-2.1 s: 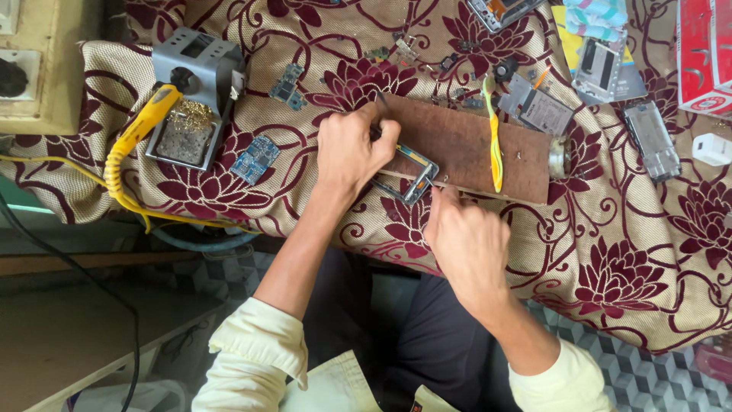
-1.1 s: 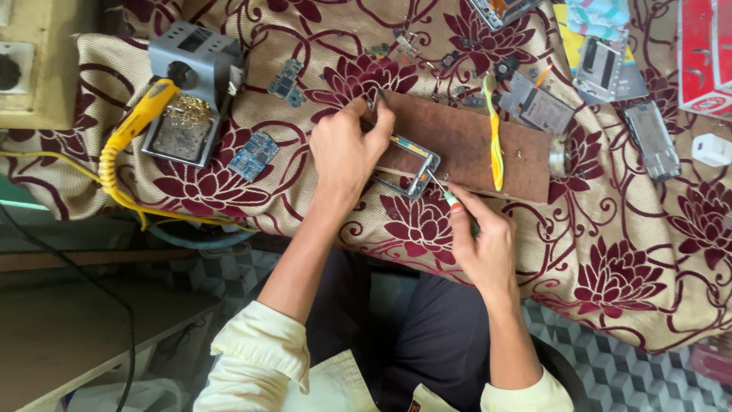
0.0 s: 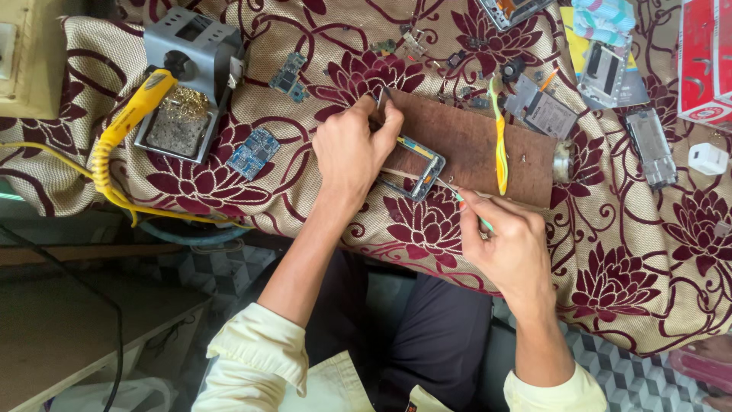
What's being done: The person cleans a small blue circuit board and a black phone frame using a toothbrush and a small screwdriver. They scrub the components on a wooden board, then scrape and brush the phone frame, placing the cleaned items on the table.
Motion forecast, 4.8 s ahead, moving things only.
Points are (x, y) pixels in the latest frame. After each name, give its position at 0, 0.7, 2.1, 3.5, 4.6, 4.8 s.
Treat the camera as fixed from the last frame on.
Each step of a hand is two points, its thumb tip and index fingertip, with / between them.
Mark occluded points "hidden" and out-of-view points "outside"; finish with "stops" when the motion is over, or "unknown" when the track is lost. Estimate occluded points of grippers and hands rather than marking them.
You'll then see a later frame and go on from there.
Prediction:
small green-handled screwdriver: (471, 209) (461, 203) (454, 218) (442, 211) (446, 205) (447, 206)
left hand: (392, 103)/(377, 118) (393, 113)/(388, 109) (382, 115)/(371, 125) stops
right hand: (469, 203)/(464, 186) (462, 207)/(459, 200) (442, 207)/(441, 206) (442, 210)/(443, 209) (450, 208)/(457, 215) (450, 209)/(456, 212)

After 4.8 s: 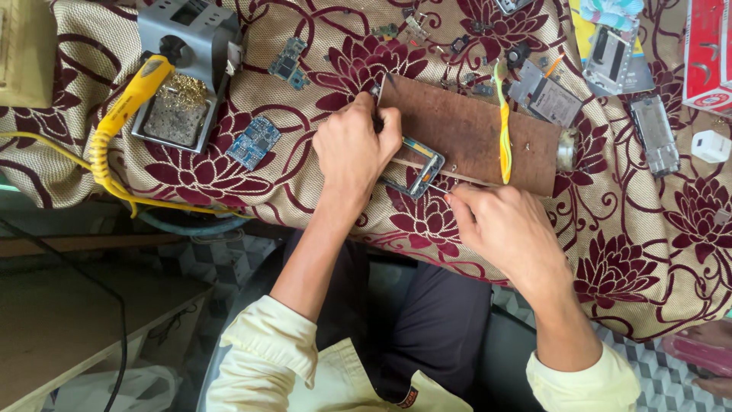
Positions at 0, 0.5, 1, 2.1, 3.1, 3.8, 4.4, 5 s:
black phone frame: (403, 161) (365, 173) (389, 141) (384, 120) (388, 124) (401, 150) (375, 179) (356, 182)
small green-handled screwdriver: (451, 196) (470, 209) (423, 209) (443, 201) (447, 217) (446, 225) stops
left hand: (382, 107)/(370, 118) (328, 97)/(341, 132) (375, 139)/(363, 69) (378, 116)/(370, 63) (385, 116)/(371, 67) (411, 155)/(398, 126) (373, 172)/(343, 144) (346, 175)/(318, 152)
right hand: (453, 199)/(460, 201) (428, 215)/(445, 205) (422, 194)/(414, 183) (440, 200)/(442, 185) (439, 202)/(432, 188) (444, 201)/(433, 195) (439, 203)/(438, 216) (435, 198)/(426, 204)

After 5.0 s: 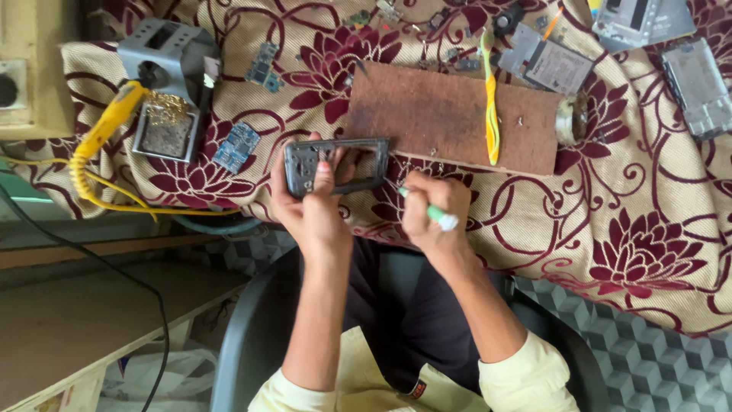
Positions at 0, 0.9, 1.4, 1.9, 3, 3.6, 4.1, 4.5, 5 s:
black phone frame: (336, 167) (362, 179) (390, 130) (401, 141) (391, 147) (391, 153) (397, 157) stops
small green-handled screwdriver: (428, 208) (402, 225) (483, 200) (473, 193) (468, 187) (459, 171) (453, 164) (461, 177) (461, 187)
tiny orange phone component: hidden hidden hidden (441, 126) (433, 138) (429, 161) (433, 157) (431, 155) (429, 153)
left hand: (324, 161)/(296, 138) (369, 189)/(352, 163) (357, 192)/(397, 181) (404, 187)/(370, 110) (385, 180)/(373, 120) (389, 186)/(378, 115) (424, 143)/(392, 139) (417, 138)/(388, 141) (417, 138)/(384, 148)
right hand: (419, 180)/(413, 187) (389, 194)/(396, 197) (478, 190)/(473, 198) (472, 192)/(467, 170) (459, 183)/(457, 162) (476, 175)/(468, 165) (456, 185)/(462, 166) (458, 189)/(458, 181) (459, 190)/(457, 179)

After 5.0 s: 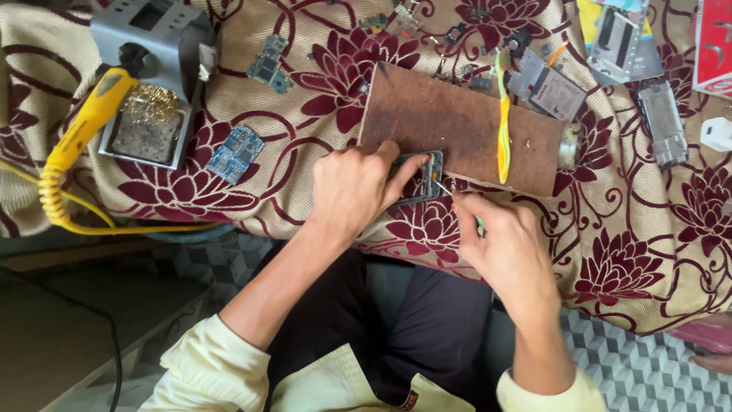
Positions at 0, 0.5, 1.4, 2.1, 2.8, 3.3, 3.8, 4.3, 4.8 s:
small green-handled screwdriver: (464, 209) (469, 201) (455, 218) (448, 213) (439, 208) (446, 196) (465, 204) (465, 173) (458, 213)
left hand: (424, 160)/(386, 167) (424, 160)/(386, 167) (420, 158)/(381, 173) (416, 155)/(381, 172) (411, 152)/(379, 173) (413, 151)/(383, 168) (413, 157)/(380, 173) (414, 155)/(377, 170) (412, 151)/(377, 169)
right hand: (462, 213)/(460, 201) (470, 206)/(461, 189) (449, 208)/(451, 204) (446, 191)/(456, 179) (430, 200)/(441, 200) (445, 195)/(451, 185) (459, 198)/(463, 189) (445, 175)/(461, 158) (454, 205)/(452, 186)

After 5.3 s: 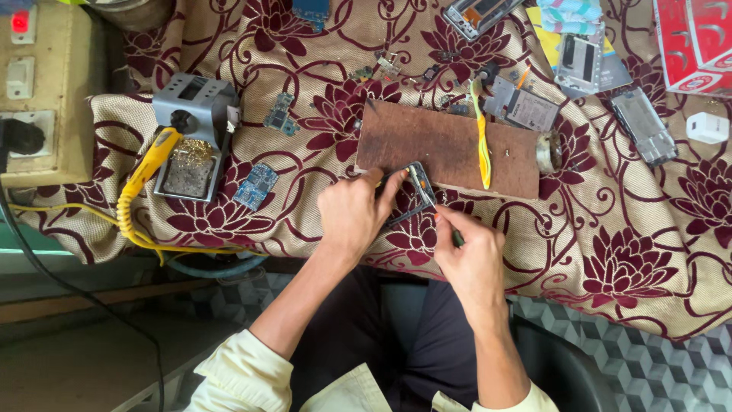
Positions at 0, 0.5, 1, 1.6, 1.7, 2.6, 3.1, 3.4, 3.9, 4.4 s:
black phone frame: (397, 198) (394, 200) (397, 200) (397, 200) (398, 200) (392, 201) (392, 191) (390, 189) (389, 189) (393, 183)
small green-handled screwdriver: (447, 223) (441, 218) (454, 190) (462, 190) (466, 189) (467, 202) (474, 194) (502, 192) (517, 166) (501, 140)
tiny orange phone component: (424, 183) hidden hidden hidden hidden (446, 157) stops
left hand: (403, 174)/(377, 191) (403, 175)/(376, 193) (405, 178)/(378, 191) (404, 179)/(376, 194) (404, 179)/(376, 194) (406, 183)/(379, 193) (408, 177)/(381, 179) (406, 174)/(379, 179) (401, 171)/(375, 180) (401, 167)/(373, 174)
right hand: (441, 218)/(440, 203) (434, 203)/(432, 192) (423, 199)/(448, 183) (445, 190)/(446, 190) (449, 190)/(449, 190) (462, 203)/(469, 186) (480, 210)/(482, 194) (512, 190)/(508, 189) (504, 156)/(507, 176) (479, 134)/(511, 124)

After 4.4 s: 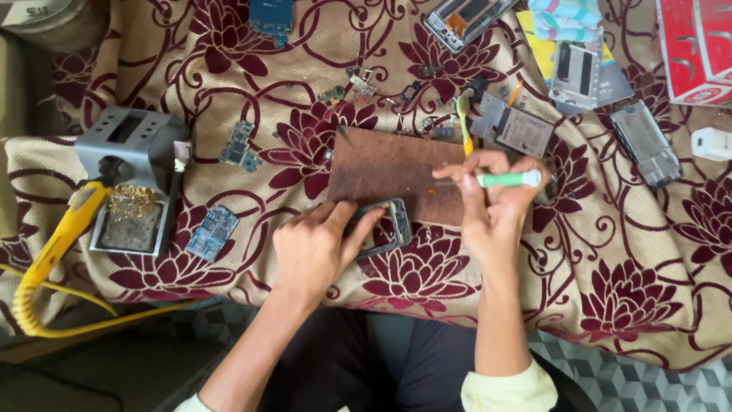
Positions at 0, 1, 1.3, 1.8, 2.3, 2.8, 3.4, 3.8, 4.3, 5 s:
black phone frame: (369, 230) (365, 244) (366, 243) (368, 244) (367, 244) (366, 247) (362, 238) (354, 237) stops
small green-handled screwdriver: (492, 180) (498, 198) (492, 198) (488, 199) (468, 190) (513, 202) (440, 238) (438, 253) (458, 248) (439, 258)
left hand: (377, 211)/(347, 220) (371, 233)/(347, 226) (370, 233)/(347, 225) (373, 234)/(350, 225) (371, 233)/(347, 226) (368, 233)/(345, 231) (366, 223)/(343, 225) (362, 217)/(337, 223) (358, 211)/(332, 218) (354, 214)/(330, 222)
right hand: (466, 171)/(502, 164) (478, 187)/(533, 191) (469, 191)/(521, 195) (463, 192)/(512, 195) (448, 189)/(487, 180) (493, 193)/(551, 195) (421, 235)/(427, 207) (435, 239)/(427, 225) (442, 226)/(443, 218) (433, 235)/(434, 231)

